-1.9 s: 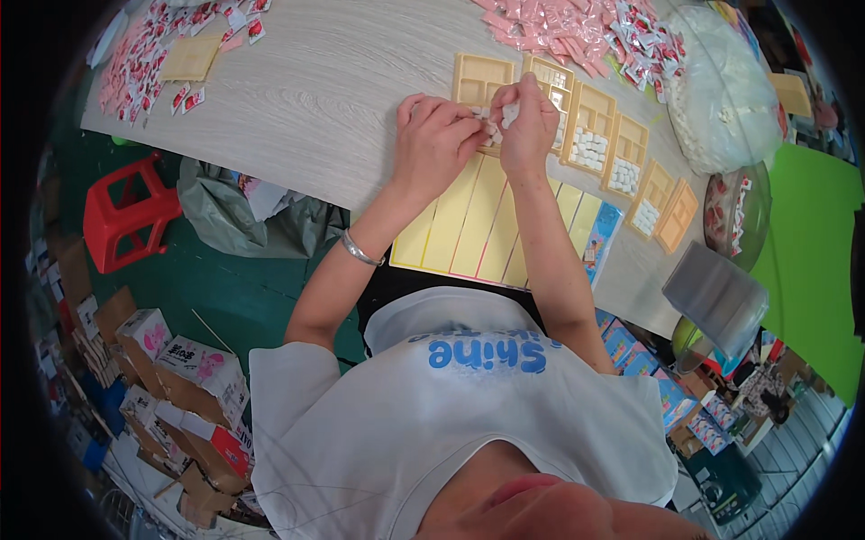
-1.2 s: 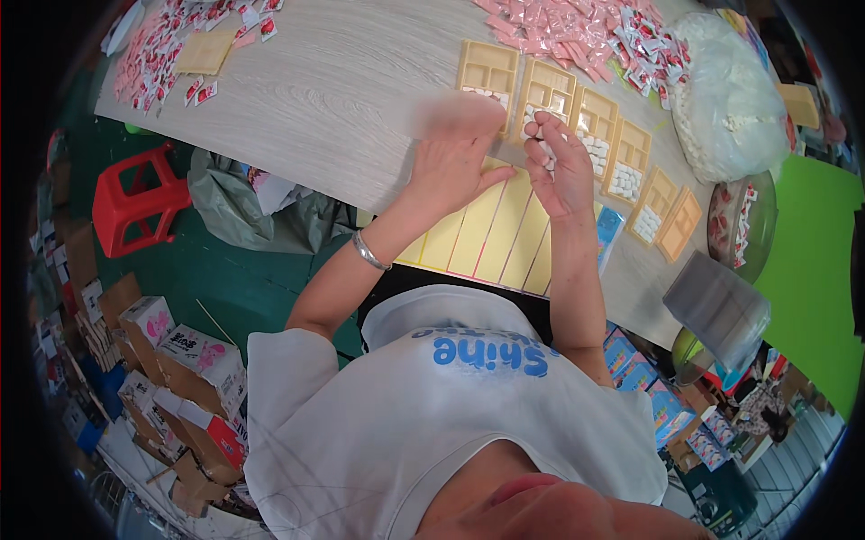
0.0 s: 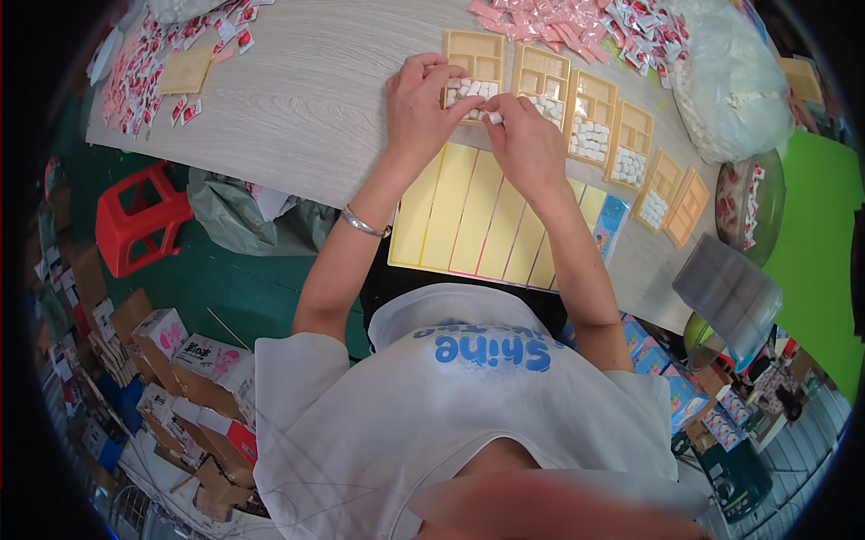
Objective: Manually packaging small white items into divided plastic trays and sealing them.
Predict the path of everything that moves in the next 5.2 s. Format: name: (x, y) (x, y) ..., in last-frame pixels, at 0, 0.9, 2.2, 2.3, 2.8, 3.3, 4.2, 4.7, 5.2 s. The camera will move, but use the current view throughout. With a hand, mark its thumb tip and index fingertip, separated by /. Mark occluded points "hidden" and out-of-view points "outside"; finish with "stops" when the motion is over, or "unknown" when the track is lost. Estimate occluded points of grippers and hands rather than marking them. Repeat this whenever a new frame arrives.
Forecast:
handful of small white pieces: (495, 117) (515, 138) (573, 130) (577, 139) (568, 154) hidden hidden hidden hidden
left hand: (474, 95)/(464, 76) (474, 139)/(473, 87) (502, 151)/(502, 92) (515, 140)/(518, 87) (531, 159)/(539, 102) (546, 174)/(545, 104) (461, 217)/(447, 161) (486, 218)/(500, 174) (580, 191)/(582, 132)
right hand: (491, 116)/(494, 106) (492, 124)/(489, 115) (545, 119)/(553, 103) (547, 125)/(553, 109) (554, 134)/(553, 121) (558, 125)/(560, 114) (724, 83)/(726, 85) (683, 118)/(687, 109) (597, 148)/(597, 140)

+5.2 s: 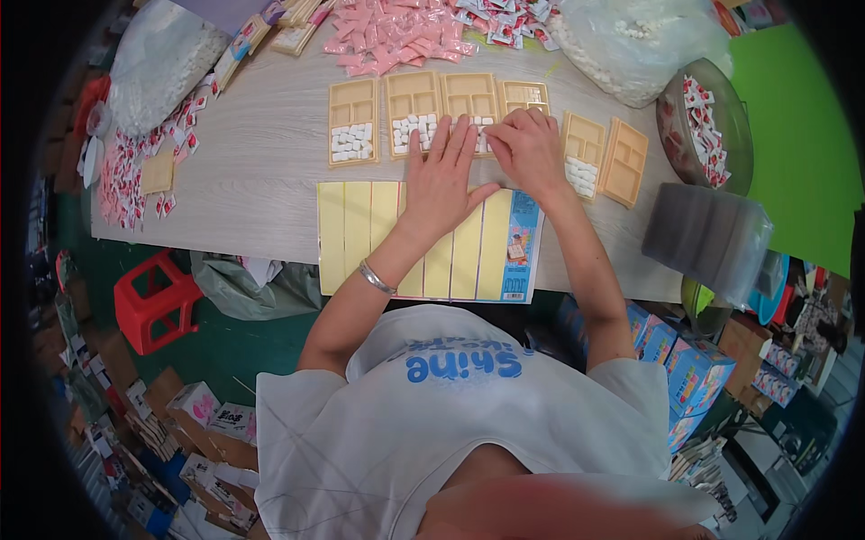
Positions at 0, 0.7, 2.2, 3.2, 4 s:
left hand: (494, 186)/(473, 129) (480, 178)/(463, 117) (442, 184)/(440, 138) (554, 194)/(543, 142) (559, 210)/(559, 154)
right hand: (494, 138)/(490, 131) (531, 164)/(537, 143) (632, 143)/(633, 140) (542, 56)/(544, 55) (574, 76)/(570, 70)

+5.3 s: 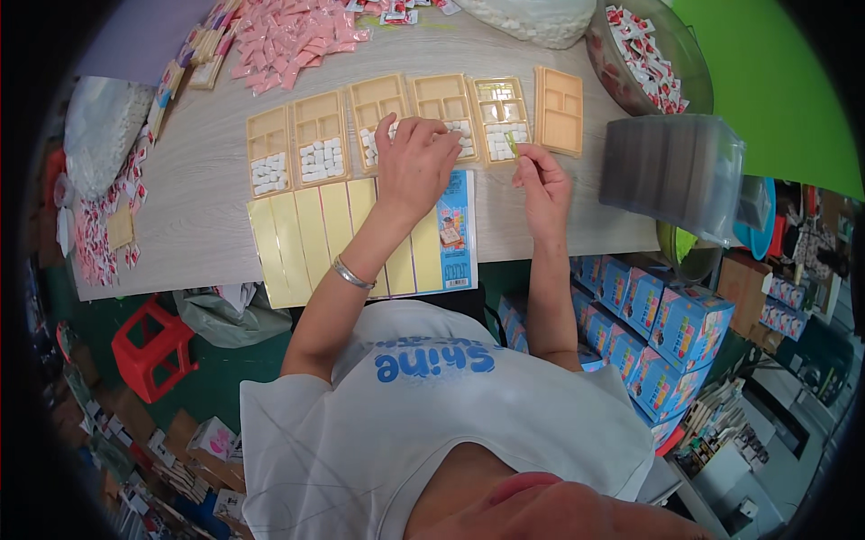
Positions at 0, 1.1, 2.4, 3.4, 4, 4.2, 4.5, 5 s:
small yellow-green plastic stick: (512, 144) (496, 90) hidden hidden hidden hidden hidden hidden
left hand: (455, 150)/(457, 139) (404, 138)/(406, 133) (278, 166)/(256, 137) (269, 165)/(261, 148) (268, 165)/(263, 153) (267, 169)/(259, 153) (266, 172)/(258, 154) (272, 174)/(263, 156)
right hand: (521, 158)/(514, 146) (464, 122)/(464, 116) (362, 51)/(366, 47) (434, 24)/(442, 25) (322, 103)/(322, 95) (402, 50)/(400, 40) (419, 40)/(422, 34) (381, 34)/(388, 27)

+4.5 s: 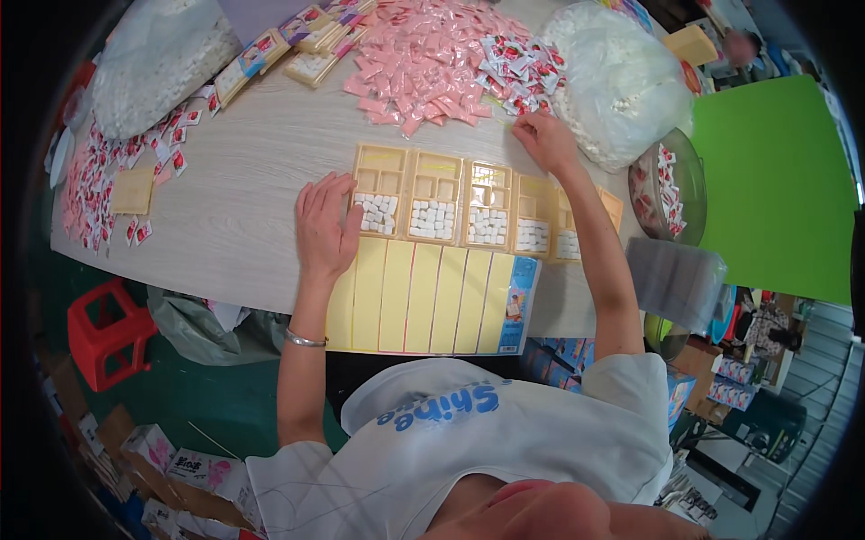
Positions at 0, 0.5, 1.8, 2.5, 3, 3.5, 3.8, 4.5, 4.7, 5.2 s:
pink packet: hidden hidden (468, 97) (438, 166) stops
pink packet: hidden hidden hidden hidden (451, 102) (475, 121) (479, 135) (487, 168) (489, 177) (489, 177)
pink packet: hidden hidden hidden hidden hidden hidden hidden (480, 104) (556, 125) (566, 201)
left hand: (357, 207)/(352, 184) (363, 211)/(356, 188) (412, 192)/(396, 163) (433, 191)/(420, 168) (462, 208)/(442, 169) (495, 213)/(489, 180) (506, 214)/(493, 178) (511, 226)/(499, 180) (507, 227)/(494, 180) (545, 234)/(539, 188)
right hand: (515, 131)/(518, 126) (487, 112)/(493, 108) (471, 98)/(477, 89) (466, 161)/(456, 151) (459, 128)/(459, 121) (488, 129)/(489, 121) (505, 135)/(507, 129) (487, 108)/(488, 104) (548, 127)/(549, 127) (572, 205)/(572, 198)

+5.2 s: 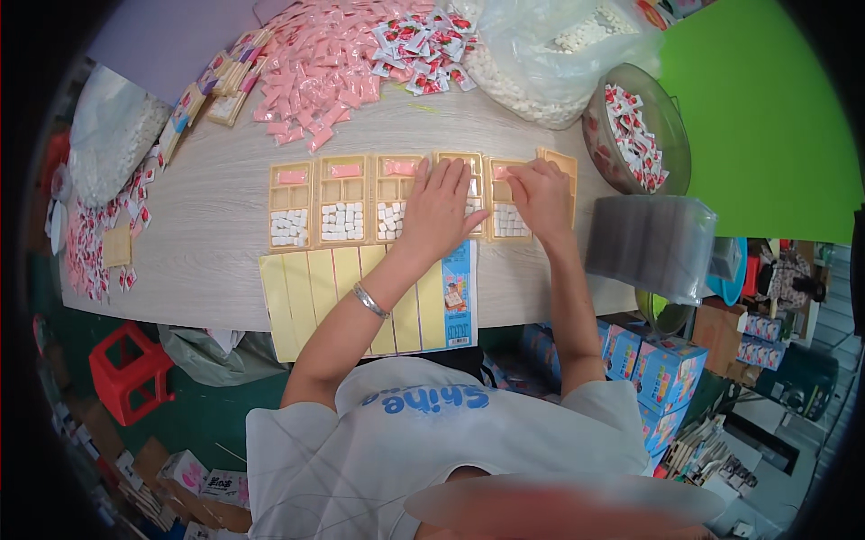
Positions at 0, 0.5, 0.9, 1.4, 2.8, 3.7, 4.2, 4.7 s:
strawberry sachet: hidden (459, 76) (489, 149) (506, 173) (514, 172) stops
strawberry sachet: hidden hidden hidden hidden hidden hidden (359, 135) (353, 166)
strawberry sachet: hidden hidden hidden hidden hidden hidden (424, 42) (408, 84)
left hand: (484, 214)/(467, 166) (435, 131)/(429, 107) (484, 138)/(482, 136) (413, 104)/(407, 96) (386, 164)/(382, 163) (399, 154)/(404, 141) (346, 139)/(348, 135) (346, 168)/(342, 165)
right hand: (510, 176)/(509, 169) (470, 91)/(474, 93) (496, 144)/(487, 149) (526, 165)/(532, 169) (456, 178)/(449, 160) (460, 44)/(462, 36) (428, 50)/(423, 40) (413, 94)/(409, 86)

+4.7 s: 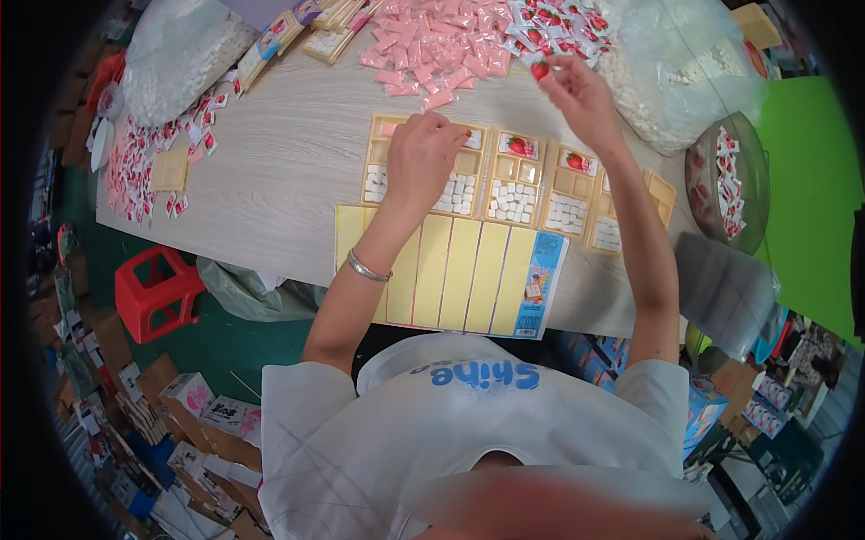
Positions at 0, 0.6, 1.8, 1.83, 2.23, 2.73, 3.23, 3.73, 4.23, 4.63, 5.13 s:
strawberry sachet: (468, 136) (467, 138) (366, 111) (364, 123) (361, 183) (418, 235) (461, 135) (470, 137) (480, 140) stops
strawberry sachet: (539, 67) (497, 126) (437, 128) (423, 128) (395, 124) stops
left hand: (459, 137)/(455, 132) (461, 140)/(456, 133) (377, 105)/(393, 104) (369, 112)/(385, 111) (358, 168)/(376, 162) (428, 211)/(432, 221) (445, 163)/(418, 114) (477, 185)/(468, 126) (567, 285)/(584, 231) (525, 312)/(546, 264) (523, 300)/(542, 260)
right hand: (543, 80)/(539, 70) (509, 134)/(504, 124) (467, 118)/(465, 111) (447, 120)/(447, 113) (416, 124)/(429, 108) (437, 208)/(437, 206) (484, 130)/(496, 129) (599, 183)/(605, 176) (650, 246)/(654, 241) (744, 310)/(741, 312) (751, 309)/(745, 311)

